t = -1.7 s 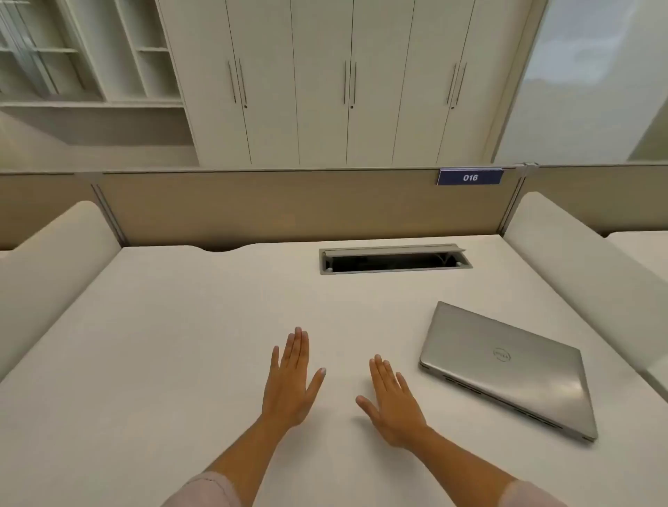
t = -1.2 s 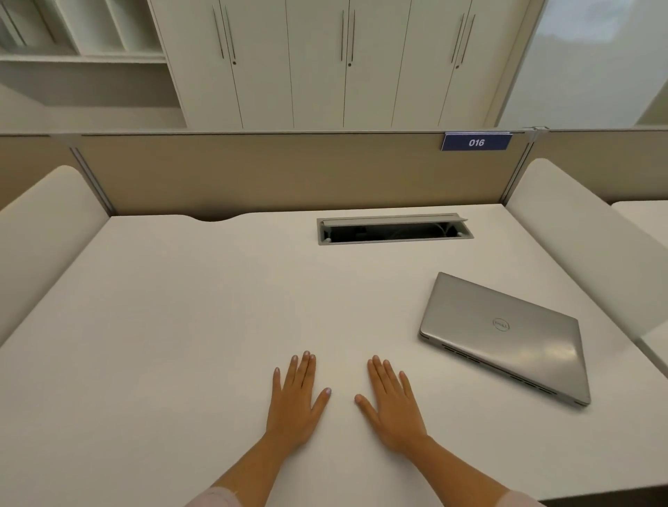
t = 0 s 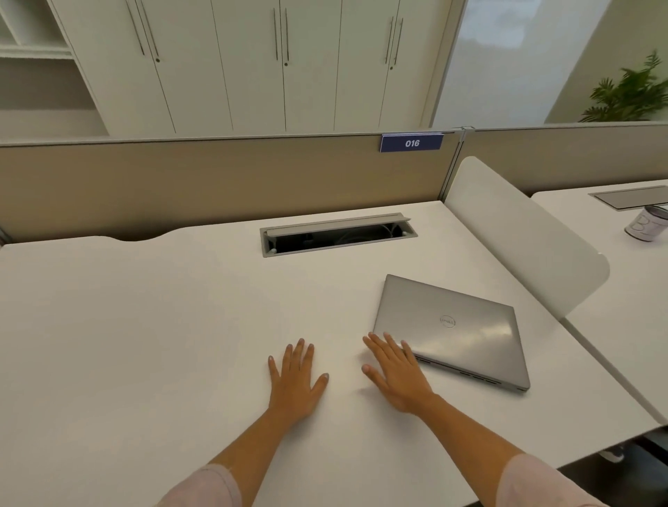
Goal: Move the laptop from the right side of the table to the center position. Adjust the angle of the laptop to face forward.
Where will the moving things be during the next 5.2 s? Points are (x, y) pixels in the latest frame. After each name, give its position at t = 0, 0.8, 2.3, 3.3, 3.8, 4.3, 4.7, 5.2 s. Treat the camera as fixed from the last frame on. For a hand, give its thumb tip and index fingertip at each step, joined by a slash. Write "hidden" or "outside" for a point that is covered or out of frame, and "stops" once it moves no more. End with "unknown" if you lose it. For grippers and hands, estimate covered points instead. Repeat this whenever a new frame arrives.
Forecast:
silver Dell laptop: (449, 326) (454, 323) (374, 337) (270, 334) (287, 328) (298, 323) (314, 328) (317, 331)
left hand: (324, 371)/(308, 342) (405, 313)/(379, 314) (315, 330)/(320, 339) (236, 378)/(252, 381) (233, 386)/(234, 388) (258, 375)/(263, 402) (294, 387)/(284, 416) (303, 388)/(289, 415)
right hand: (365, 365)/(367, 335) (464, 331)/(471, 313) (408, 317)/(412, 302) (300, 351)/(306, 356) (327, 334)/(334, 330) (338, 333)/(337, 329) (358, 333)/(361, 339) (352, 344)/(367, 334)

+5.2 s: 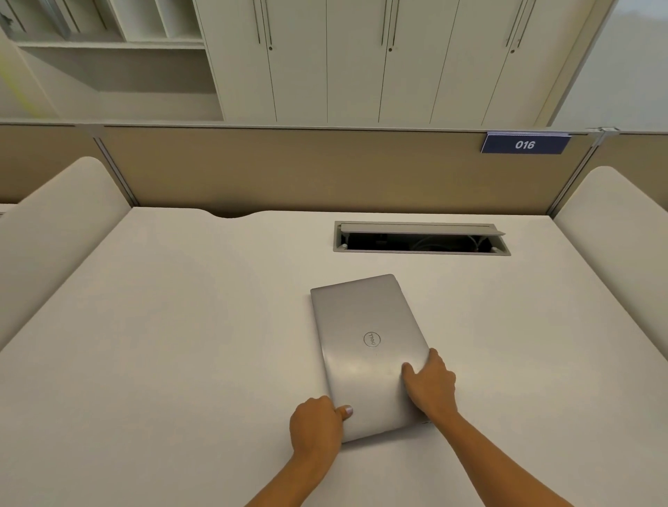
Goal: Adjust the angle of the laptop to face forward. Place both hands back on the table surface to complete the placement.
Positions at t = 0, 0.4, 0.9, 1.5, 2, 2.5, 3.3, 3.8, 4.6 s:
silver Dell laptop: (372, 344) (371, 343) (372, 344) (371, 346) (366, 342) (366, 342) (359, 343) (352, 339) (351, 337)
left hand: (347, 399)/(328, 423) (350, 402)/(325, 425) (336, 317)/(329, 310) (345, 311)/(323, 293) (319, 324)/(297, 310) (323, 316)/(300, 313) (311, 339)/(283, 343) (301, 347)/(271, 344) (337, 385)/(334, 356)
right hand: (407, 366)/(427, 358) (406, 363)/(433, 350) (387, 408)/(389, 372) (403, 428)/(396, 394) (434, 398)/(426, 360) (423, 384)/(454, 369) (411, 315)/(430, 309) (397, 320)/(413, 307) (372, 386)/(365, 353)

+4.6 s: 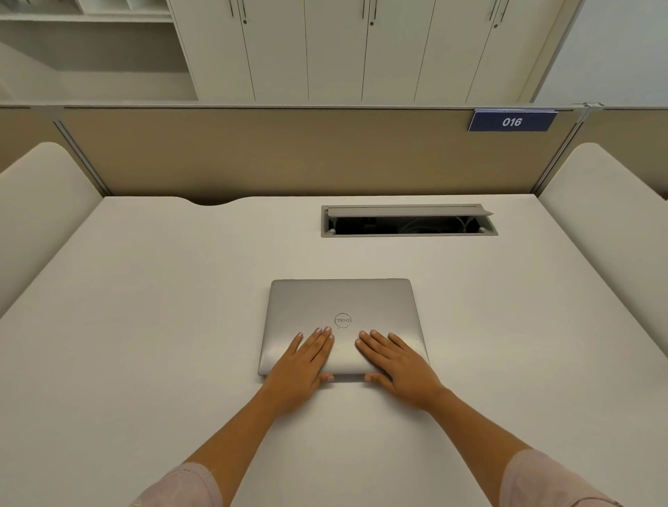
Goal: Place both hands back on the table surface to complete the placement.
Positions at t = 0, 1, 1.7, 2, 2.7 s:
left hand: (331, 372)/(327, 343) (335, 386)/(332, 347) (326, 436)/(325, 390) (328, 448)/(320, 400) (330, 447)/(317, 400)
right hand: (366, 371)/(358, 339) (354, 386)/(361, 350) (337, 438)/(340, 392) (341, 445)/(343, 399) (356, 449)/(351, 411)

